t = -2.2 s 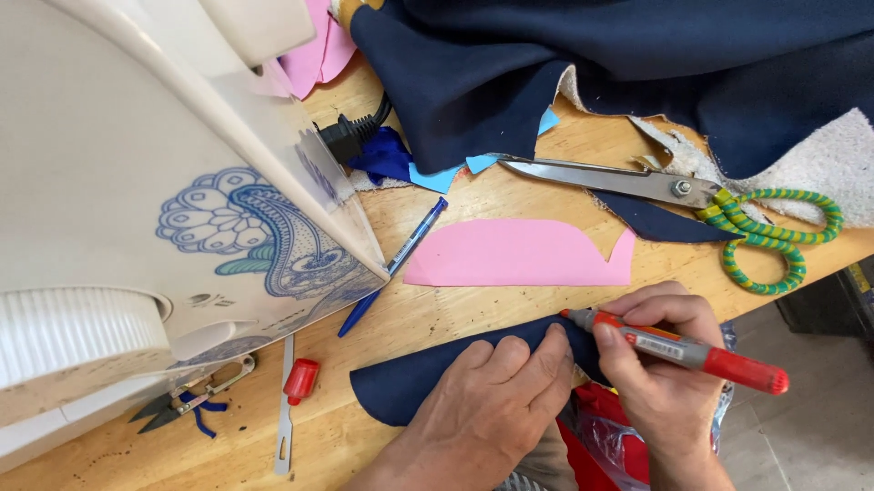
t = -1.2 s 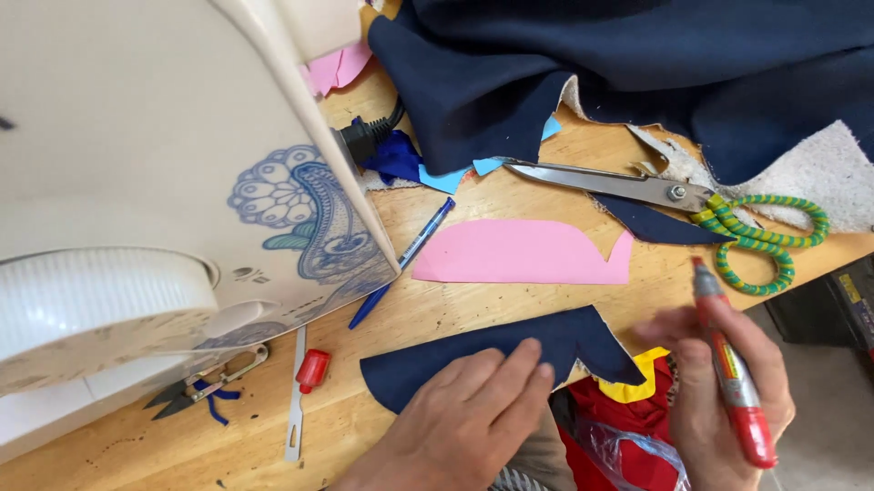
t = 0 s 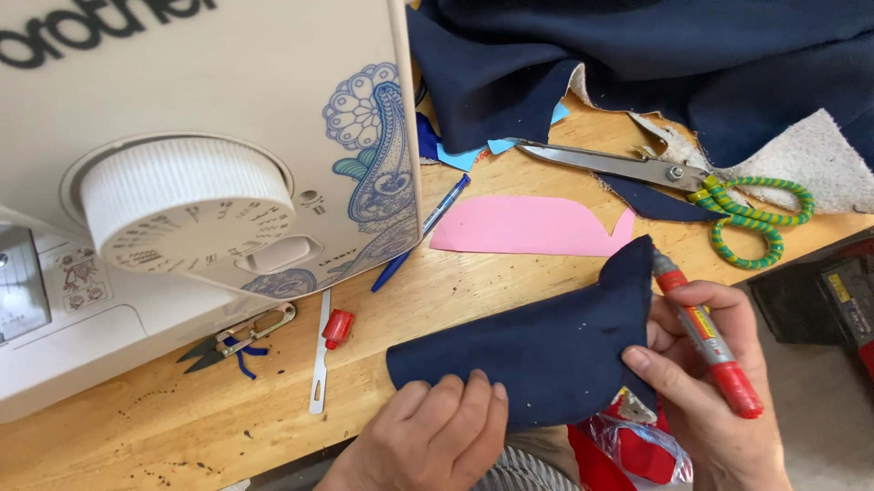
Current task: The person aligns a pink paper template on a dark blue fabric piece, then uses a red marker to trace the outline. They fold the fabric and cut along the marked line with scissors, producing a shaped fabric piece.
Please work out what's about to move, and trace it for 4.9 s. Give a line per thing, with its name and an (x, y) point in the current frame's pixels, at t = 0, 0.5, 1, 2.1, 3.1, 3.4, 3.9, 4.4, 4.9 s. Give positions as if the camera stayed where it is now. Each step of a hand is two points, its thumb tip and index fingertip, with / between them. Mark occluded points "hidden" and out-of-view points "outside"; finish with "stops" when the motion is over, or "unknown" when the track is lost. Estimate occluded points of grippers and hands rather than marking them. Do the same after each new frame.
dark blue fish-shaped fabric piece: (535, 356) (523, 305) (525, 299) (562, 287) (520, 264) (512, 266) stops
pink paper template: (527, 226) (527, 226) (527, 226) (675, 138) (518, 329) stops
red marker: (705, 331) (702, 287) (687, 281) (673, 278) (680, 304) (674, 295) (669, 293) (671, 287) (669, 285)
left hand: (494, 413)/(503, 398) (470, 376)/(474, 363) (507, 384)/(487, 367) (566, 176)/(565, 205) (486, 375)/(490, 367) (461, 369)/(459, 358) (447, 353)/(450, 347) (447, 368)/(455, 353) (500, 394)/(477, 342)
right hand: (632, 360)/(675, 301) (627, 315)/(680, 257) (613, 301)/(654, 249) (611, 294)/(649, 242) (608, 309)/(658, 276) (605, 310)/(653, 268) (602, 305)/(644, 267) (604, 303)/(644, 263) (602, 298)/(647, 257)

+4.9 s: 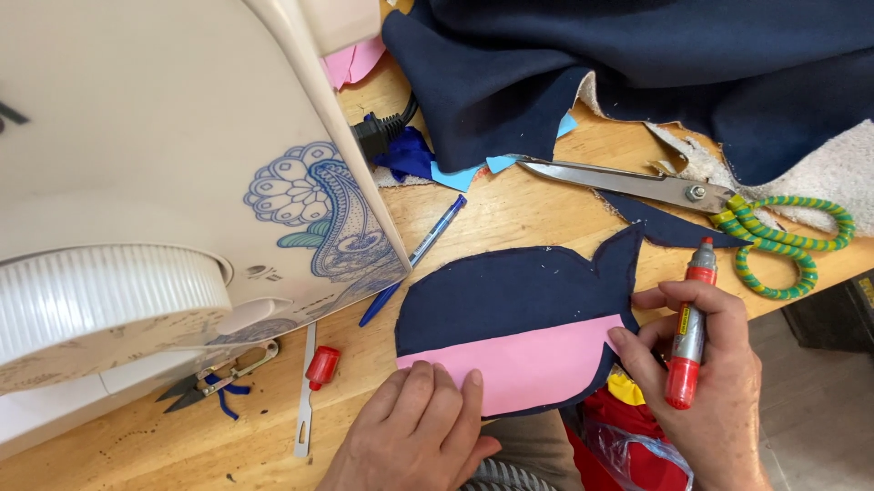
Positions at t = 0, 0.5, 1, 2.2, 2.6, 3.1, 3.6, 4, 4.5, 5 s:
pink paper template: (513, 368) (517, 368) (517, 372) (516, 369) (515, 368) (519, 371) (486, 390) stops
red marker: (691, 327) (689, 326) (688, 325) (697, 326) (691, 323) (689, 325) (556, 356) (487, 342) (518, 339) (507, 341)
left hand: (500, 442)/(476, 383) (473, 412)/(473, 378) (420, 411)/(440, 391) (425, 405)/(437, 388) (424, 416)/(444, 378) (452, 419)/(461, 377) stops
right hand: (614, 336)/(666, 295) (614, 338)/(667, 296) (613, 338)/(666, 294) (620, 336)/(671, 295) (617, 338)/(667, 295) (611, 341)/(662, 288) (498, 362)/(496, 348) (439, 357)/(451, 336) (466, 350)/(481, 335) (448, 348)/(474, 339)

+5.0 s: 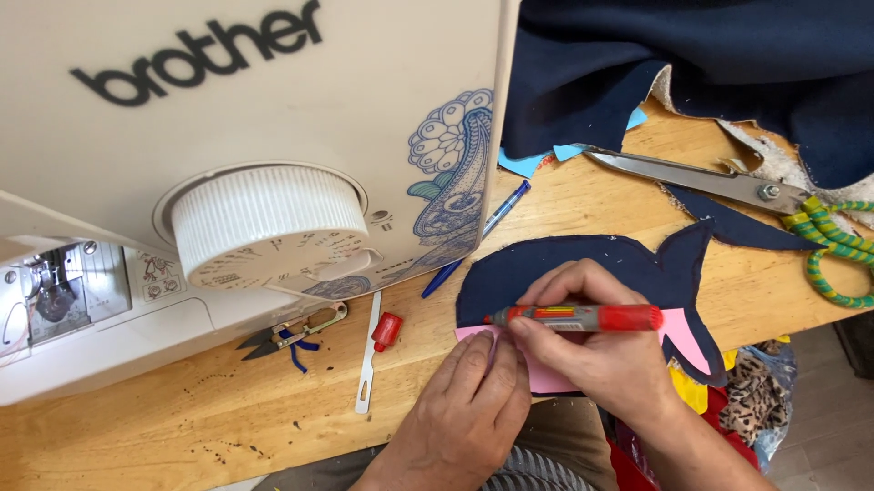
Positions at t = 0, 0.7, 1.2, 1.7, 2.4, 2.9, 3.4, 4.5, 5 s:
red marker: (574, 318) (591, 318) (650, 322) (661, 319) (694, 319) (735, 322) (668, 314) (760, 310) (815, 307)
left hand: (508, 387)/(522, 356) (509, 386)/(526, 348) (552, 396)/(539, 348) (544, 392)/(576, 349) (552, 392)/(589, 348) (573, 386)/(615, 342) (583, 386)/(616, 346) (580, 383)/(650, 346) (584, 373)/(649, 348)
right hand: (513, 320)/(541, 313) (531, 324)/(557, 312) (585, 322)/(614, 311) (597, 320)/(625, 306) (627, 323)/(659, 307) (665, 323)/(702, 307) (612, 325)/(636, 306) (693, 320)/(727, 297) (735, 317)/(778, 295)

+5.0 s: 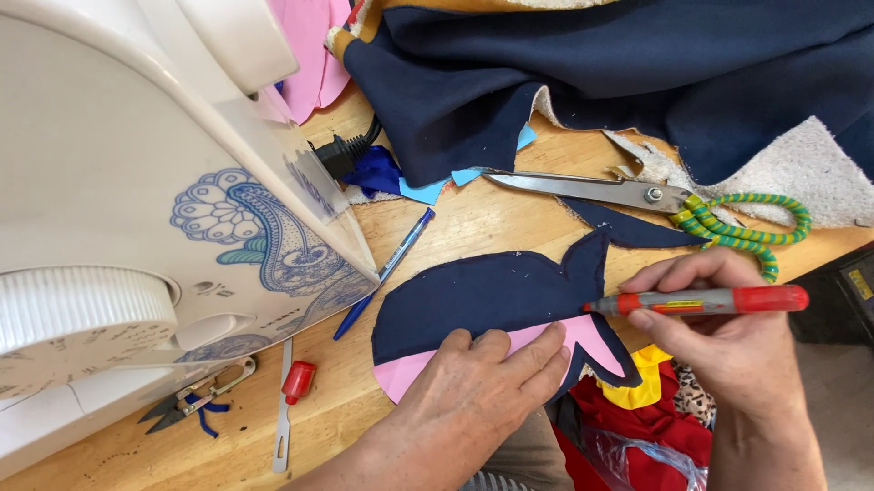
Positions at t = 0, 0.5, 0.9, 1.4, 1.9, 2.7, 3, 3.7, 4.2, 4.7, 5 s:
pink paper template: (519, 340) (519, 340) (515, 360) (511, 370) (492, 372) outside (328, 483) (262, 474) outside (458, 378) (381, 86)
red marker: (696, 301) (714, 299) (723, 318) (725, 346) (694, 357) (734, 345) (669, 382) (470, 446) outside (570, 354) (460, 34)
left hand: (507, 391)/(564, 358) (515, 391)/(565, 354) (472, 391)/(495, 367) (465, 408)/(493, 373) (454, 414)/(501, 386) outside outside outside outside outside/(405, 476) (324, 434)/(305, 402)
right hand: (633, 318)/(666, 293) (648, 313)/(683, 290) (704, 336)/(714, 279) (708, 354)/(702, 307) (670, 360)/(670, 319) (707, 341)/(720, 311) (642, 394)/(655, 359) (464, 460)/(443, 409) outside/(361, 458) (515, 409)/(548, 345) (404, 105)/(429, 17)

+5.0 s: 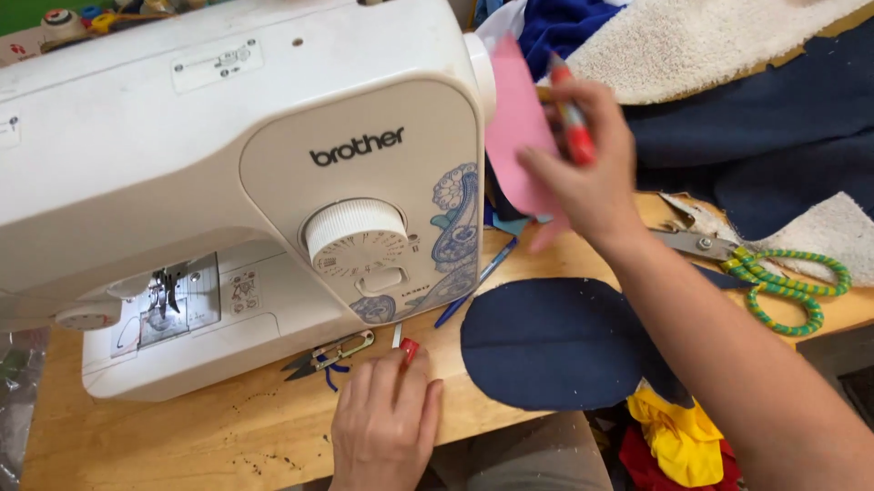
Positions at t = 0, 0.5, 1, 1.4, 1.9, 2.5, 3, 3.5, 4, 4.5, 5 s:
dark blue fish-shaped fabric piece: (560, 342) (560, 342) (560, 342) (560, 342) (560, 342) (562, 336) (568, 335) (576, 333) (608, 341) (590, 347) (600, 342)
pink paper template: (522, 136) (511, 161) stops
red marker: (569, 112) (684, 156) (600, 378) (576, 403) (588, 437) (416, 353) (403, 367) stops
red marker cap: (408, 349) (407, 336) (479, 381) (489, 402) (511, 429) (377, 376) (381, 364) stops
blue ballpoint pen: (479, 280) (479, 280) (479, 280) (479, 280) (479, 280) (479, 280) (485, 283) (502, 277) stops
left hand: (436, 377)/(424, 353) (407, 350)/(410, 339) (477, 390)/(482, 361) (493, 421)/(496, 374) (516, 434)/(507, 413) (382, 386)/(368, 369) (496, 351)/(496, 319) (505, 337)/(498, 335) (520, 313)/(513, 299) (501, 324)/(514, 327) (563, 366)/(585, 347)
right hand: (525, 151)/(551, 102) (672, 134)/(653, 126) (598, 366)/(578, 361) (571, 418)/(567, 395) (585, 428)/(583, 427) (610, 356)/(606, 314) (622, 365)/(613, 313) (625, 336)/(625, 328) (685, 328)/(680, 299) (646, 337)/(651, 305) (628, 361)/(615, 331)

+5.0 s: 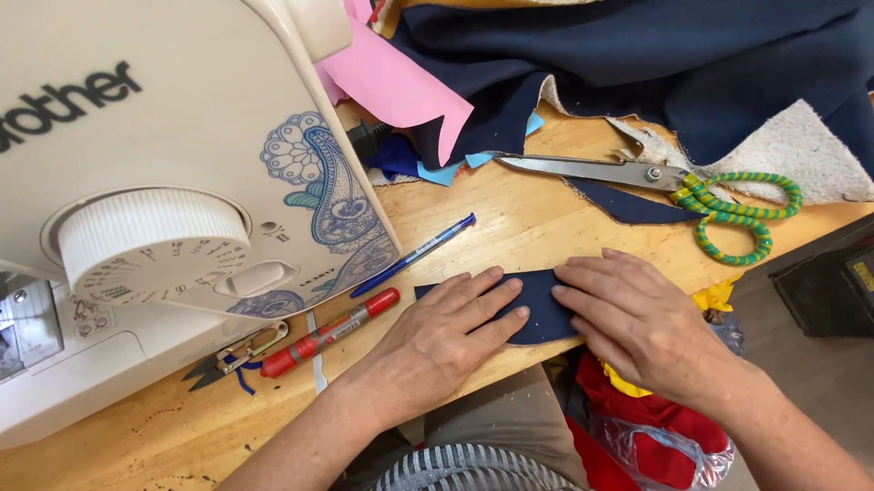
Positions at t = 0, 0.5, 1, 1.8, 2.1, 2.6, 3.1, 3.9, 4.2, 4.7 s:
dark blue fish-shaped fabric piece: (539, 307) (539, 297) (552, 285) (550, 277) (570, 253) (571, 265) (587, 279) (581, 303) (575, 281) (534, 288)
left hand: (501, 338)/(524, 313) (489, 346)/(525, 316) (506, 330)/(510, 320) (467, 289)/(468, 304) (494, 290)/(475, 279) (471, 301)/(475, 287) (470, 313)/(477, 332) (470, 279)/(454, 277) (493, 356)/(473, 344) (512, 405)/(517, 348)
right hand: (571, 324)/(555, 293) (568, 353)/(551, 294) (590, 289)/(610, 221) (602, 288)/(625, 280) (643, 276)/(668, 279) (659, 283)/(657, 273) (683, 292)/(683, 282) (673, 301)/(666, 272) (663, 251)/(649, 230) (671, 176)/(665, 165)

